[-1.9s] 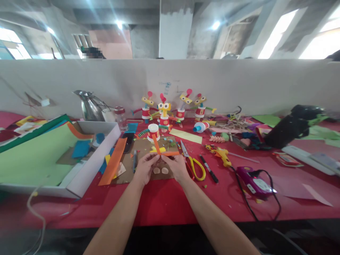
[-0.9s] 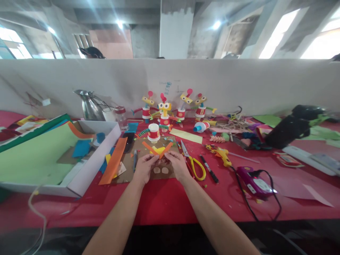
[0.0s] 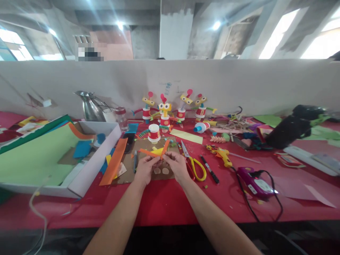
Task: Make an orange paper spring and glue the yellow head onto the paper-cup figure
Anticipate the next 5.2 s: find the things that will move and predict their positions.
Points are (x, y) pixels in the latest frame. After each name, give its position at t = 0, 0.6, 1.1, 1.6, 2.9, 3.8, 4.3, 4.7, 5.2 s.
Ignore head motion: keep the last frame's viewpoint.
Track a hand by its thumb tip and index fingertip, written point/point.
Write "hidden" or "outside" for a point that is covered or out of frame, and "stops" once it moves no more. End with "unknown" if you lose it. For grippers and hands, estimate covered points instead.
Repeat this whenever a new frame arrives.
right hand: (162, 156)/(162, 155) (162, 156)/(161, 157) (162, 157)/(161, 156) (159, 159)/(158, 155) (160, 157)/(160, 158) (162, 155)/(162, 160) (160, 158)/(160, 160) (159, 160)/(157, 160) (159, 158)/(160, 158)

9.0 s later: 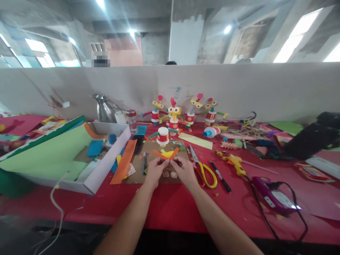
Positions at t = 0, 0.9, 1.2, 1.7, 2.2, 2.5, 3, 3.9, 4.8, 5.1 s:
left hand: (171, 159)/(168, 163) (170, 159)/(168, 164) (169, 158)/(167, 164) (174, 163)/(172, 157) (170, 159)/(170, 157) stops

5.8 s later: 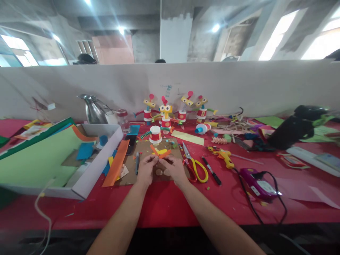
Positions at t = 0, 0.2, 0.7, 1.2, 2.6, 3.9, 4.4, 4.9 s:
left hand: (160, 157)/(158, 158) (161, 157)/(159, 158) (163, 159)/(163, 158) (162, 157)/(161, 157) (165, 161)/(165, 158) (161, 157)/(161, 159) stops
right hand: (159, 160)/(159, 160) (162, 158)/(161, 160) (165, 160)/(164, 160) (163, 158)/(162, 160) (163, 158)/(165, 163) (163, 157)/(163, 155) (165, 157)/(166, 156) (163, 158)/(163, 157)

